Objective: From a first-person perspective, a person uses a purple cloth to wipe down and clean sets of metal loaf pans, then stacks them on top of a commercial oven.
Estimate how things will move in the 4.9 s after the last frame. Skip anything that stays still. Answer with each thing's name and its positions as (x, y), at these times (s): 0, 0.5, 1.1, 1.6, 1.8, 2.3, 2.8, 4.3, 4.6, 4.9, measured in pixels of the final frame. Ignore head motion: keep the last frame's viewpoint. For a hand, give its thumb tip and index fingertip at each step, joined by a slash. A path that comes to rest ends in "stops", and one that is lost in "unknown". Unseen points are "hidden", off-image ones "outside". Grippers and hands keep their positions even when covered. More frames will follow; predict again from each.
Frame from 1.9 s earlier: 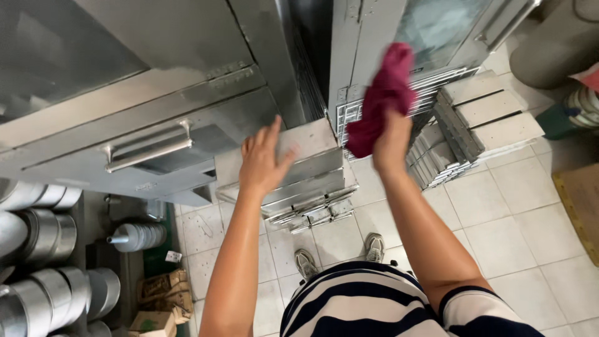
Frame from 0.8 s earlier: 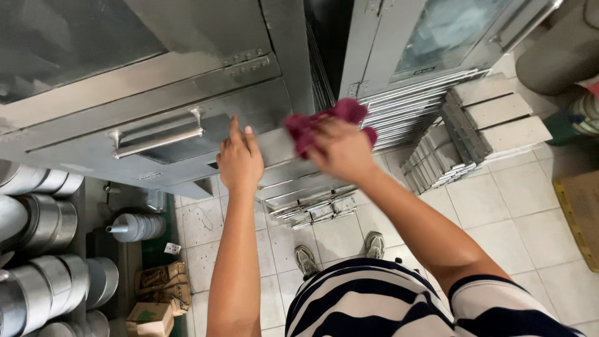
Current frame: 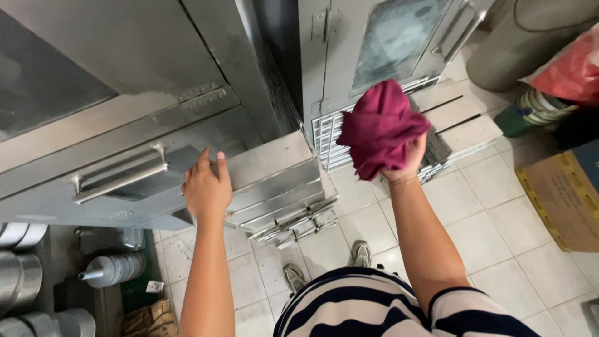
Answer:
purple cloth: (382, 129) (364, 121) (322, 120) (319, 70) (318, 76) (314, 80) (307, 82) (304, 82) (331, 87) (334, 90)
left hand: (221, 155)/(208, 152) (288, 156)/(275, 134) (260, 80)/(261, 74) (170, 50)/(174, 43) (174, 50)/(176, 40) (171, 46)/(163, 27) (167, 35)/(157, 15) (170, 36)/(165, 11) (188, 56)/(197, 54) (197, 56)/(211, 54)
right hand: (408, 121)/(383, 111) (381, 126)/(372, 110) (365, 126)/(358, 109) (446, 39)/(450, 39) (434, 35)/(445, 22) (443, 33)/(442, 35) (429, 52)/(432, 38) (438, 72)/(449, 44) (468, 43)/(464, 36) (471, 51)/(477, 24)

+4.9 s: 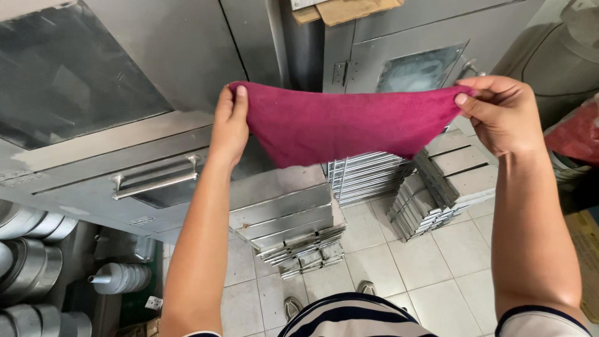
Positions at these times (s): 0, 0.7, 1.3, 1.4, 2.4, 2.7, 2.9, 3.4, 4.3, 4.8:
purple cloth: (344, 124) (353, 112) (352, 139) (351, 139) (302, 148) (299, 139) (293, 115) (281, 127) (291, 181) (284, 179)
left hand: (241, 89)/(251, 89) (240, 82)/(235, 108) (288, 91)/(289, 96) (311, 101)/(308, 100) (293, 115)/(295, 98) (258, 115)/(262, 101) (248, 109)/(254, 99) (233, 103)/(237, 92) (251, 183)/(253, 169) (258, 170)/(248, 159)
right hand: (457, 102)/(460, 82) (472, 97)/(476, 88) (423, 102)/(425, 109) (400, 109)/(402, 113) (335, 152)/(339, 133) (344, 122)/(344, 113) (343, 95)/(341, 94) (324, 95)/(321, 91) (329, 166)/(329, 156) (302, 164)/(301, 147)

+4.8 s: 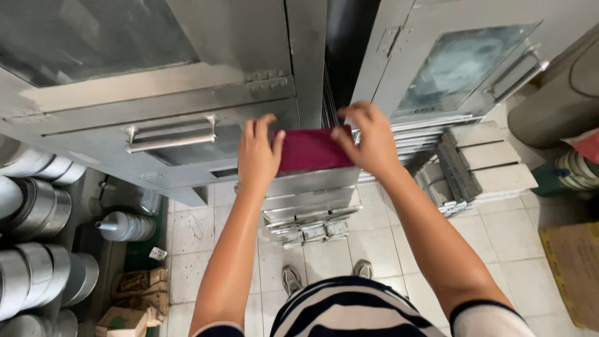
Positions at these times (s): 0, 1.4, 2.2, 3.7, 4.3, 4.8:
purple cloth: (313, 150) (362, 163) (384, 172) (342, 166) (333, 187) (340, 187)
set of joined metal loaf pans: (304, 182) (311, 170) (308, 165) (324, 154) stops
left hand: (285, 137)/(275, 123) (313, 187)/(305, 137) (315, 163)/(292, 123) (336, 145)/(299, 122) (337, 142)/(298, 121) (336, 147)/(299, 123)
right hand: (335, 136)/(337, 117) (365, 162)/(364, 151) (383, 165)/(387, 162) (334, 169)/(347, 161) (332, 179)/(342, 174) (345, 176)/(349, 178)

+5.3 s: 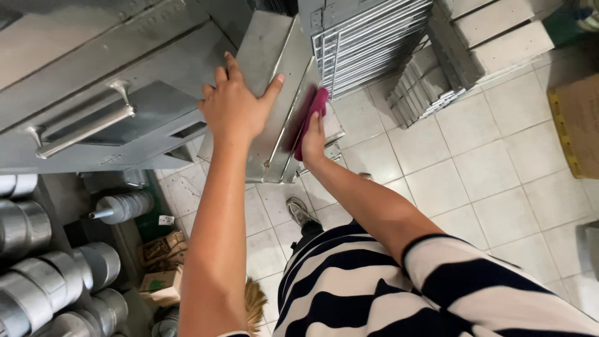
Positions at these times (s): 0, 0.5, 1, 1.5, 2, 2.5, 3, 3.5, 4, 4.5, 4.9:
purple cloth: (312, 120) (303, 124) (290, 120) (294, 79) (303, 33) (368, 62) (348, 101) (366, 98) (329, 120) (284, 109) (264, 100)
set of joined metal loaf pans: (267, 103) (260, 103) (260, 103) (260, 105) (265, 110) (266, 110) (267, 113) (259, 130) (269, 127) (258, 128) (247, 134)
left hand: (282, 77)/(226, 57) (283, 75)/(224, 55) (282, 75)/(223, 58) (276, 72)/(228, 59) (284, 106)/(226, 60) (265, 112)/(222, 58) (252, 133)/(241, 53) (232, 143)/(270, 96) (251, 134)/(288, 124) (275, 147)/(252, 101) (265, 146)/(222, 97)
right hand: (319, 113)/(316, 108) (306, 119)/(315, 111) (284, 136)/(291, 113) (283, 100)/(291, 69) (312, 43)/(311, 25) (381, 50)/(373, 51) (354, 88)/(350, 89) (372, 83)/(364, 82) (330, 110)/(319, 98) (279, 111)/(280, 91) (265, 126)/(260, 94)

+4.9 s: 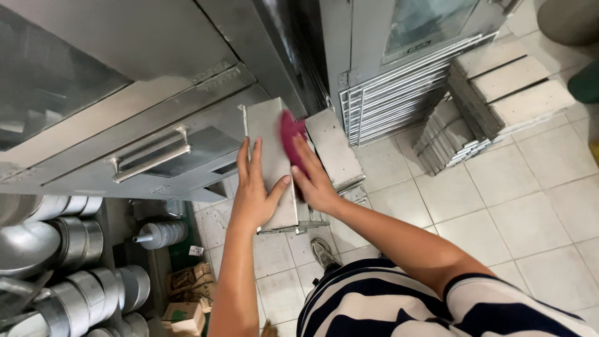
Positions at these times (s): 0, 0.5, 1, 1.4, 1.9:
purple cloth: (293, 142) (276, 135) (259, 119) (278, 149) (321, 172)
left hand: (290, 180)/(259, 139) (261, 171)/(230, 143) (251, 168)/(222, 143) (256, 170)/(237, 144) (247, 175)/(229, 152)
right hand: (292, 163)/(290, 138) (271, 156)/(263, 144) (253, 144)/(249, 134) (286, 175)/(274, 152) (318, 165)/(322, 162)

